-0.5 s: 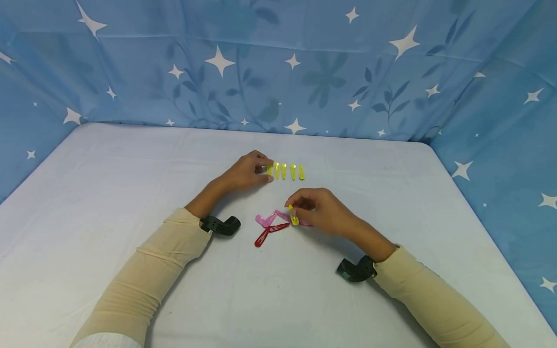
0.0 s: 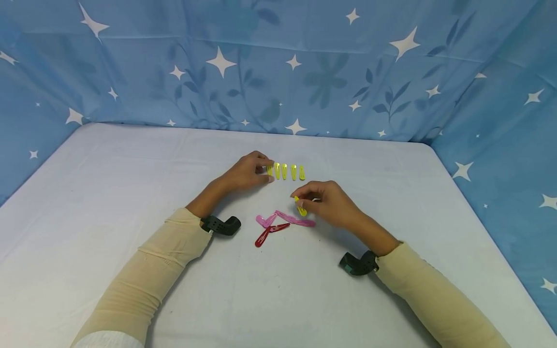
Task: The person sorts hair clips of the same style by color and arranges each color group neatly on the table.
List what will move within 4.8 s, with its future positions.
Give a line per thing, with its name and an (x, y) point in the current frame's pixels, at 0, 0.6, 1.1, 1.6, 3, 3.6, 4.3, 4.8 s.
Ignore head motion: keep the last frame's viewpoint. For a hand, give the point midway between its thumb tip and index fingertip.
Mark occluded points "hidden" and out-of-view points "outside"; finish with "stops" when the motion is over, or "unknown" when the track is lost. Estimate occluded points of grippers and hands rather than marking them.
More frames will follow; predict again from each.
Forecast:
yellow hair clip: (300, 207) (309, 191) (309, 176) stops
left hand: (277, 170) (277, 170) (277, 170) (277, 170) (276, 170) (277, 167) (273, 166) (275, 203)
right hand: (299, 202) (309, 185) (311, 171) (313, 166) (313, 164) (318, 168) (311, 191) (305, 209)

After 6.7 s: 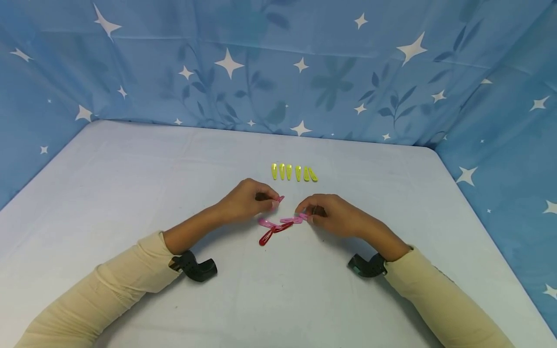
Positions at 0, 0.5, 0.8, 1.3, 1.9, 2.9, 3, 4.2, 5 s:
pink hair clip: (304, 217) (305, 211) (301, 206) (292, 197) (284, 193) stops
pink hair clip: (292, 220) (292, 220) (292, 220) (292, 220) (292, 220) (292, 220) (292, 220) (290, 220) (296, 207)
left hand: (282, 204) (281, 192) (280, 188) (279, 186) (279, 186) (279, 187) (279, 189) stops
right hand: (309, 217) (307, 206) (303, 201) (295, 191) (288, 188) (288, 185) (290, 193) (294, 222) (297, 209)

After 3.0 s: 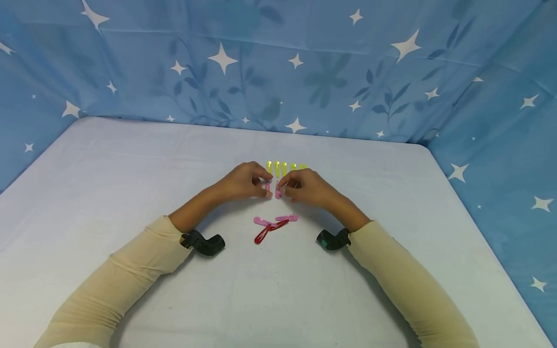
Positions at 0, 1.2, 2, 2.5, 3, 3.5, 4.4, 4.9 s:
pink hair clip: (288, 218) (285, 218) (290, 205) (290, 200) (289, 192) (287, 189) (287, 191) hidden
right hand: (285, 191) (290, 219) (292, 207) (292, 194) (292, 186) (291, 184) (291, 181) (284, 188)

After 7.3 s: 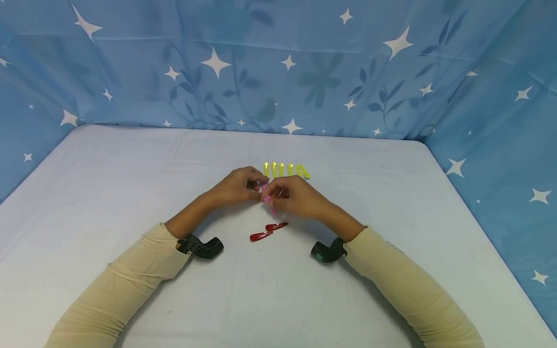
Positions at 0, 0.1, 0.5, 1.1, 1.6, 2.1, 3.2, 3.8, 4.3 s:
pink hair clip: (271, 204) (273, 202) (284, 188) (293, 187) (294, 189) (294, 191) hidden (295, 188) (295, 188)
left hand: (269, 189) (270, 190) (270, 190) (270, 189) (271, 190) (271, 190) (273, 191) (268, 226) (264, 237)
right hand: (272, 202) (274, 199) (286, 185) (296, 182) (299, 185) (299, 185) (283, 200) (279, 220) (283, 226)

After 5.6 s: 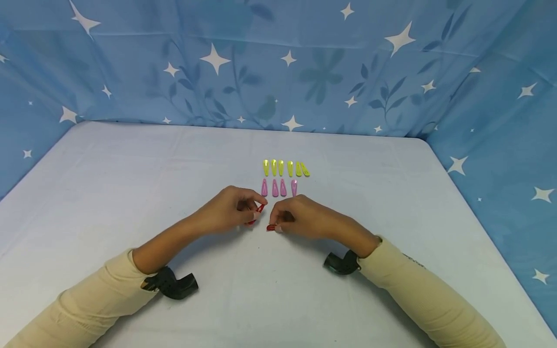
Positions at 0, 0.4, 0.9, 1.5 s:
red hair clip: (274, 228) (280, 215) (275, 212) (277, 210)
right hand: (278, 230) (281, 215) (280, 209) (280, 206)

